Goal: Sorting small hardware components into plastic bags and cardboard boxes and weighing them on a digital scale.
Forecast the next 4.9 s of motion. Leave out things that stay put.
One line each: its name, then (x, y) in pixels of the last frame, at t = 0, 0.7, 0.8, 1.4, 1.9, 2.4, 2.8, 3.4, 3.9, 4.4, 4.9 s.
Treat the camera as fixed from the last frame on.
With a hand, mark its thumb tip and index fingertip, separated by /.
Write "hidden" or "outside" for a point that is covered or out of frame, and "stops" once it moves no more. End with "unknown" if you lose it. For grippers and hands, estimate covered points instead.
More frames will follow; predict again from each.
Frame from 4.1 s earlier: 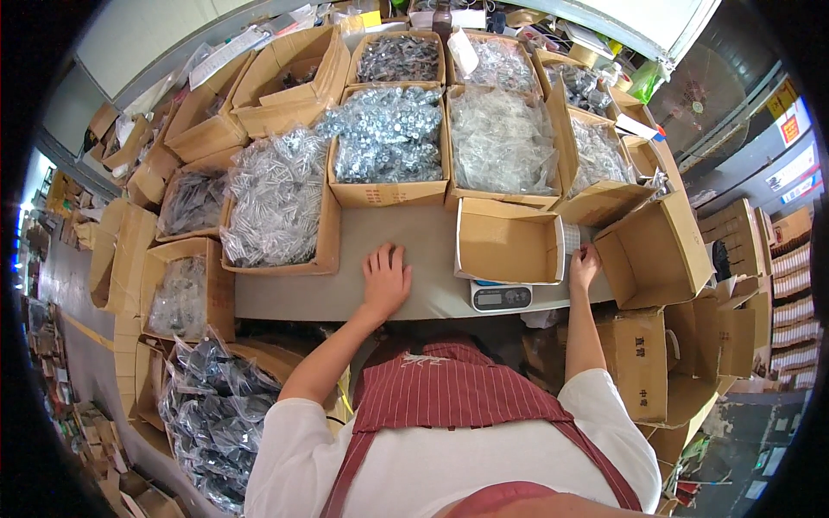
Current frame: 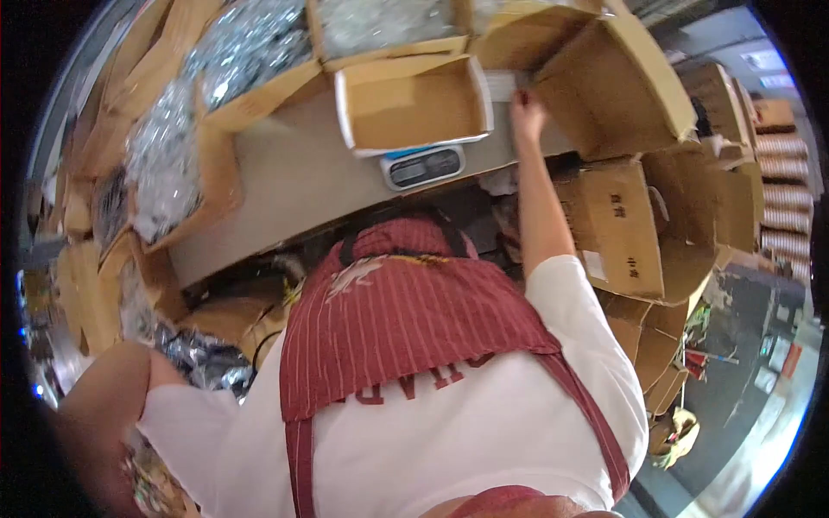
small bag of black parts: hidden hidden hidden hidden hidden (60, 198) (78, 126) (227, 78) (224, 117) (226, 125) (222, 136)
right hand: (517, 95)/(519, 95) (494, 35)/(505, 25) (452, 11)/outside (351, 38)/(345, 7) (350, 41)/(343, 8) (346, 41)/(341, 10) (338, 33)/(338, 15) (226, 98)/(248, 78) (233, 127)/(237, 108) (238, 126)/(239, 97) (248, 121)/(245, 102)

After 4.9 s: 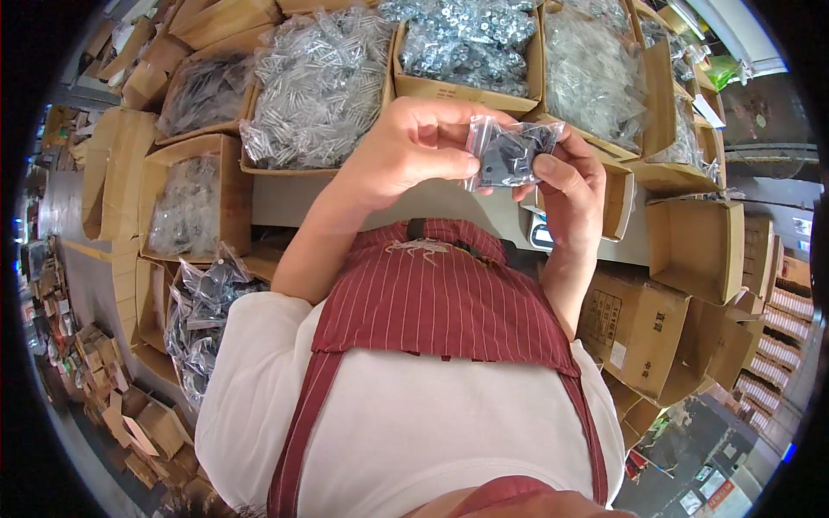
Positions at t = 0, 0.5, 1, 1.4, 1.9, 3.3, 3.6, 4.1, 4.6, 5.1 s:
small bag of black parts: (510, 154) (518, 150) (516, 146) (498, 139) (491, 133) (465, 146) (483, 169) (479, 165) stops
left hand: (477, 166)/(510, 131) (482, 160)/(513, 127) (500, 164)/(515, 123) (499, 145)/(507, 112) (496, 148)/(494, 117) (224, 21)/(221, 24) outside/(259, 7) outside/(262, 6) outside outside
right hand: (541, 162)/(533, 133) (543, 158)/(537, 130) (536, 157)/(536, 132) (522, 160)/(515, 126) (528, 149)/(510, 118) (461, 155)/(462, 152) (470, 163)/(472, 162) (468, 159)/(470, 155) stops

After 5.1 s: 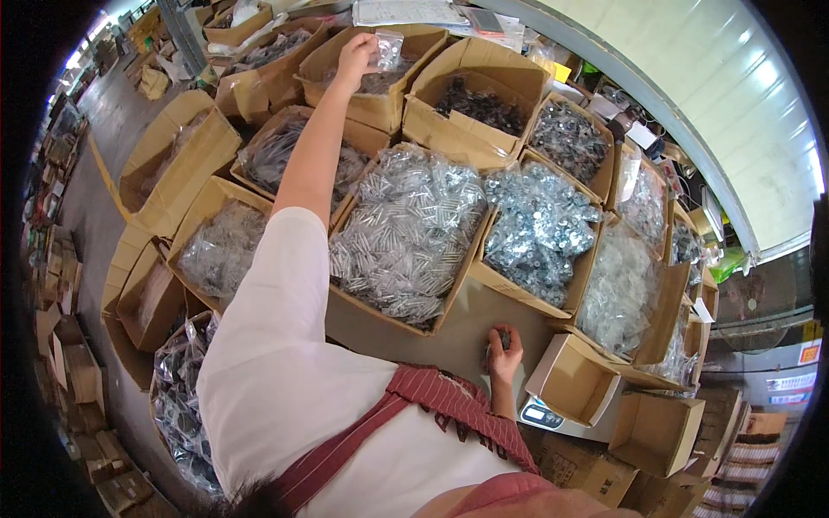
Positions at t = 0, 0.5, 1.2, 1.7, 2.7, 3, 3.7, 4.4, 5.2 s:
small clear bag of silver hardware: (386, 52) (377, 49) (369, 38) (365, 41) (548, 110) (604, 166) (617, 214) (582, 186) (571, 179)
left hand: (374, 38)/(380, 42) (369, 37)/(372, 38) (373, 52)/(367, 29) (374, 50)/(369, 32) (556, 114)/(575, 134) (604, 172)/(632, 205) (632, 174)/(656, 263) (589, 127)/(627, 214) (580, 119)/(626, 202)

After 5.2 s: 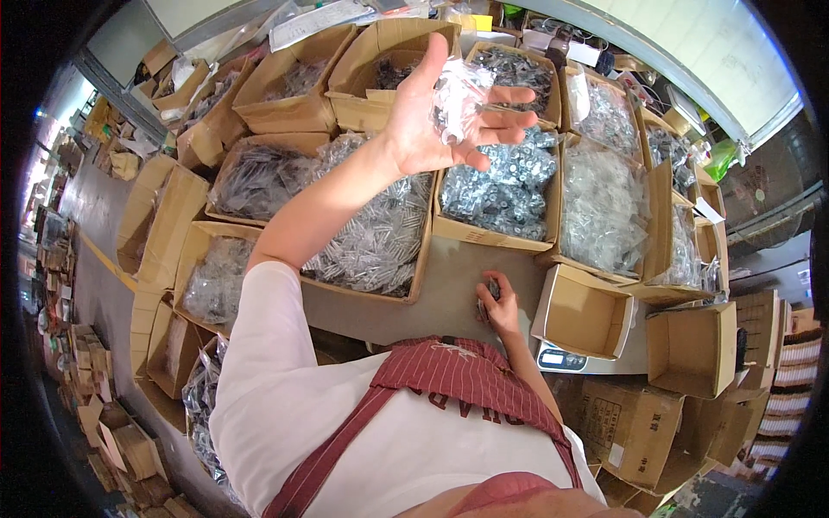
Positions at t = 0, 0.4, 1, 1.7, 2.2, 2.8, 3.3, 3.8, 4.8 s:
small clear bag of silver hardware: (461, 98) (462, 110) (465, 115) (468, 122) (463, 124) hidden hidden (409, 53) hidden
left hand: (444, 42)/(532, 99) (464, 60)/(529, 100) (467, 63)/(531, 100) (473, 67)/(534, 104) (475, 72)/(519, 95) (411, 89)/(402, 84) (430, 111)/(423, 119) (413, 37)/(418, 39) (501, 104)/(494, 104)

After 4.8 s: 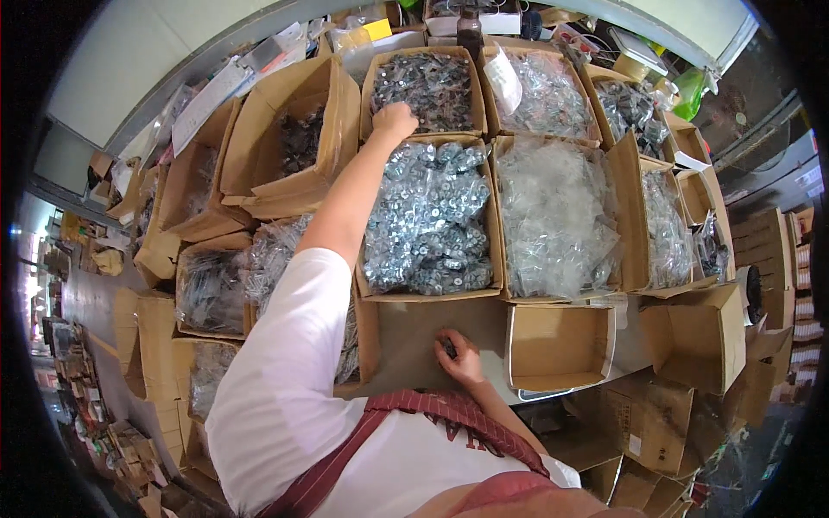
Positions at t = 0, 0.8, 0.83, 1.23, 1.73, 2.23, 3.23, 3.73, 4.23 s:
small bag of black parts: (448, 347) (454, 359) (454, 362) (535, 334) hidden hidden hidden hidden hidden
small clear bag of silver hardware: hidden (402, 208) (404, 222) (466, 347) (442, 340) (404, 359) (406, 353) (412, 352) (414, 351)
left hand: (410, 119)/(405, 119) (429, 181)/(447, 176) (430, 202)/(447, 196) (471, 291)/(501, 329) (435, 310)/(444, 315) (406, 344)/(405, 346) (408, 336)/(406, 338) (417, 337)/(408, 339) (421, 335)/(413, 338)
right hand: (438, 346)/(441, 335) (446, 344)/(444, 338) (447, 347)/(445, 340) (520, 352)/(525, 307) (597, 173)/(588, 161) (549, 127)/(543, 121) (607, 78)/(605, 83) (611, 118)/(619, 118) (651, 103)/(650, 100)

